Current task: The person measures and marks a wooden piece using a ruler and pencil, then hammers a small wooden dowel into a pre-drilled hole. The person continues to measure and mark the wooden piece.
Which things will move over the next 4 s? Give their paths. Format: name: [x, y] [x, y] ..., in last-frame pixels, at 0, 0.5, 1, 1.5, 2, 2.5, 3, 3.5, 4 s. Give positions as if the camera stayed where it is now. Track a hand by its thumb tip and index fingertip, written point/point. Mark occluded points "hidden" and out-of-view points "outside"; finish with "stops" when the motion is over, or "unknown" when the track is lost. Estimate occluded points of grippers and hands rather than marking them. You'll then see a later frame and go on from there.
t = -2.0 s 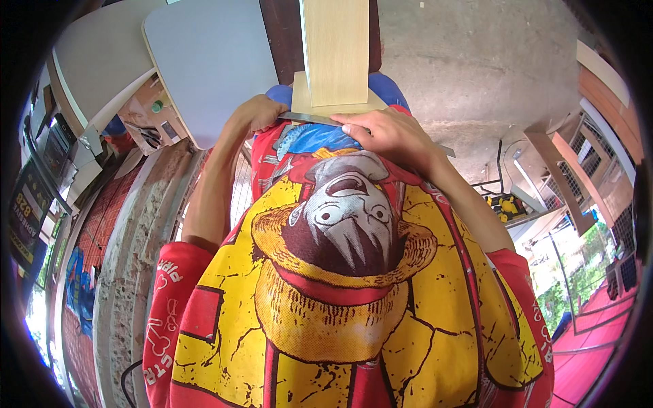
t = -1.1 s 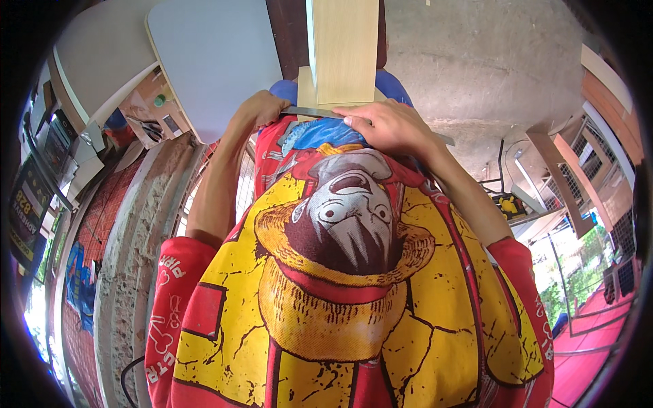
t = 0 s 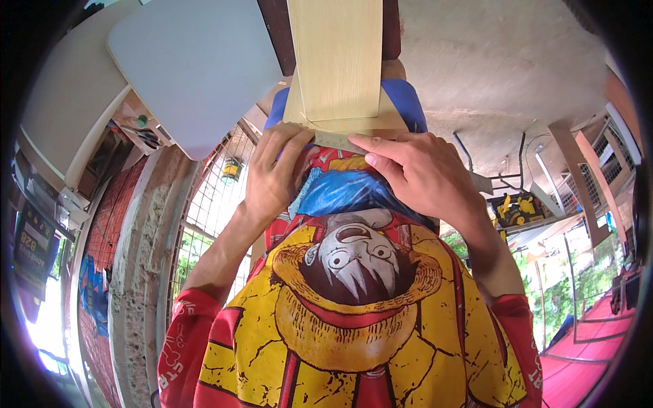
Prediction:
steel ruler: [363, 148] [354, 154] [349, 161] [345, 161] [342, 150] [367, 166] [360, 169] [359, 166] [353, 153]
left hand: [314, 154]/[309, 131] [295, 159]/[301, 139] [292, 158]/[296, 140] [285, 160]/[291, 143] [286, 156]/[287, 140] [282, 163]/[292, 147] [278, 164]/[286, 151] [275, 164]/[283, 150] [275, 161]/[280, 146]
right hand: [369, 155]/[359, 141] [365, 164]/[346, 145] [358, 170]/[344, 151] [354, 169]/[335, 150] [353, 158]/[335, 146] [392, 180]/[373, 159] [383, 183]/[367, 161] [380, 177]/[362, 156] [375, 161]/[356, 145]

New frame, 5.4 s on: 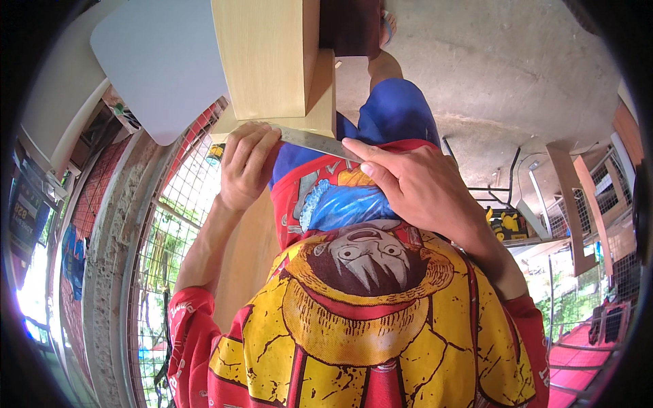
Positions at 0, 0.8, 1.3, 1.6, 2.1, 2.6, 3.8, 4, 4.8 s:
steel ruler: [351, 152] [344, 159] [395, 183] [419, 181] [364, 166] [356, 158] [347, 155] [347, 150] [335, 147]
left hand: [276, 142]/[275, 130] [262, 138]/[262, 117] [282, 135]/[279, 122] [279, 128]/[279, 121] [283, 105]/[286, 97] [279, 147]/[280, 127] [271, 138]/[275, 123] [269, 136]/[272, 122] [264, 134]/[262, 117]
right hand: [368, 164]/[352, 142] [364, 171]/[346, 147] [434, 211]/[416, 179] [449, 207]/[433, 173] [392, 188]/[372, 156] [378, 173]/[361, 148] [365, 171]/[349, 144] [364, 160]/[345, 134] [356, 163]/[338, 137]

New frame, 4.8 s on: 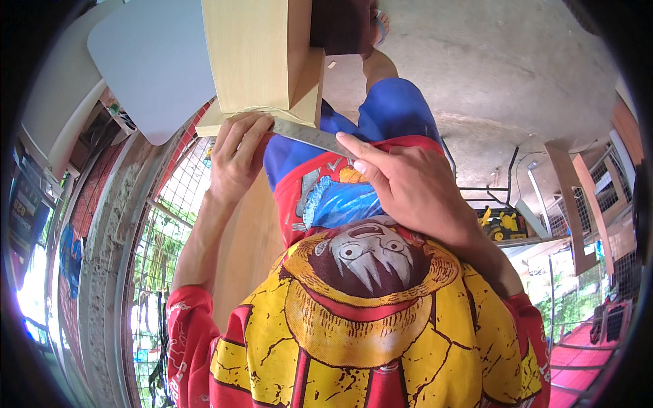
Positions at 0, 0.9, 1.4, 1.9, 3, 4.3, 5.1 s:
steel ruler: [345, 147] [466, 113] [465, 74] [457, 33] [134, 209] [219, 149] [215, 128]
left hand: [270, 133]/[269, 115] [296, 89]/[292, 75] [252, 56]/[251, 53] [226, 174]/[232, 175] [164, 200]/[172, 178] [209, 156]/[204, 167] [205, 135]/[211, 124]
right hand: [367, 163]/[348, 137] [484, 136]/[478, 117] [488, 106]/[483, 82] [500, 69]/[488, 45] [250, 168]/[230, 157] [285, 119]/[272, 95] [270, 119]/[263, 108]

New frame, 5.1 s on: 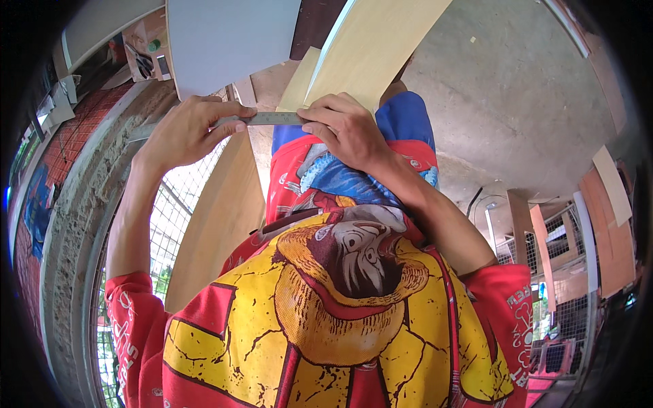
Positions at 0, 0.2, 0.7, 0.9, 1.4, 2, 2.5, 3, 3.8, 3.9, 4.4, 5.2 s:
steel ruler: [251, 119] [251, 113] [261, 109] [262, 105] [265, 102] [264, 100] [261, 110] [250, 110] [253, 104] [244, 119] [208, 130] [173, 200]
left hand: [243, 124]/[245, 113] [246, 118]/[249, 109] [258, 113]/[262, 103] [262, 110]/[262, 101] [258, 106]/[260, 97] [260, 104]/[265, 95] [257, 115]/[256, 107] [243, 117]/[239, 107] [244, 113]/[242, 103] [237, 127]/[236, 114] [198, 150]/[204, 140] [193, 209]/[191, 202]
right hand: [306, 127]/[302, 115] [308, 122]/[305, 111] [319, 119]/[316, 111] [321, 117]/[319, 110] [317, 116]/[317, 108] [318, 113]/[318, 104] [317, 113]/[312, 102] [313, 106]/[313, 97] [316, 107]/[316, 97] [317, 113]/[316, 97] [300, 88]/[306, 82] [292, 202]/[263, 191]

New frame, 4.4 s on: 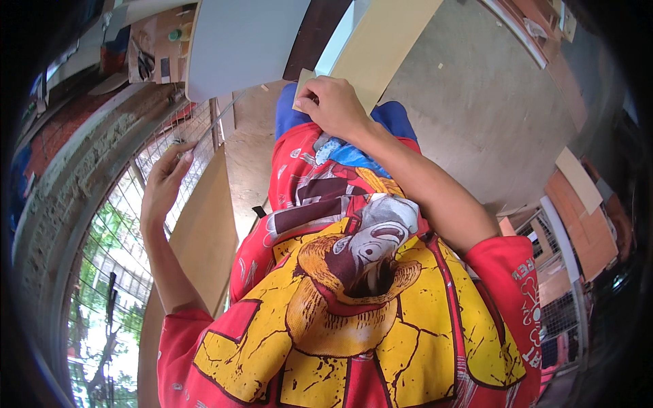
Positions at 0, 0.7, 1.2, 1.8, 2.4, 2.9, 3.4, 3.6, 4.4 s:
steel ruler: [202, 136] [162, 202] [371, 10] [446, 93] [454, 77] [462, 111] [467, 84] [454, 66] outside
light wooden drawer: [377, 49] [377, 49] [377, 49] [377, 49] [377, 49] [377, 49] [377, 49] [377, 49] [274, 59]
left hand: [191, 154]/[196, 146] [183, 214]/[180, 207] [267, 91]/[256, 78] [273, 85]/[272, 78] [322, 103]/[328, 93] [351, 103]/[352, 97] [355, 123]/[358, 110] [321, 109]/[301, 102] [254, 105]/[252, 114]
right hand: [297, 101]/[301, 97] [283, 212]/[253, 202] [408, 62]/[415, 66] [441, 134]/[443, 145] [443, 119]/[444, 127] [457, 153]/[461, 166] [460, 129]/[464, 142] [445, 88]/[450, 104] outside

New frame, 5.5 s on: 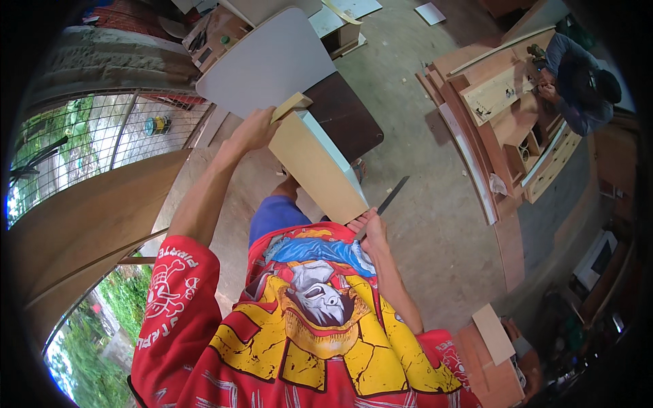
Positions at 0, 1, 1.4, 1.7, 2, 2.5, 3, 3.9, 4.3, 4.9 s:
steel ruler: [382, 207] [400, 202] [416, 188] [418, 191] [428, 174] [392, 80] [300, 123] [296, 145] [293, 143] [300, 144]
light wooden drawer: [316, 163] [303, 163] [308, 161] [321, 165] [327, 164] [317, 160] [302, 150] [294, 133] stops
left hand: [281, 121]/[275, 118] [290, 100]/[279, 97] [301, 104]/[289, 99] [316, 107]/[309, 99] [328, 109]/[325, 101] [291, 135]/[287, 131] [275, 154]/[264, 152] [262, 154]/[265, 148] [270, 149]/[278, 147] [272, 156]/[282, 152]
right hand: [375, 205]/[356, 209] [390, 200]/[376, 204] [407, 196]/[399, 196] [404, 207]/[399, 209] [414, 213]/[412, 208] [394, 140]/[406, 114] [308, 129]/[317, 119] [301, 143]/[311, 134] [294, 139]/[309, 135] [300, 139]/[316, 136]

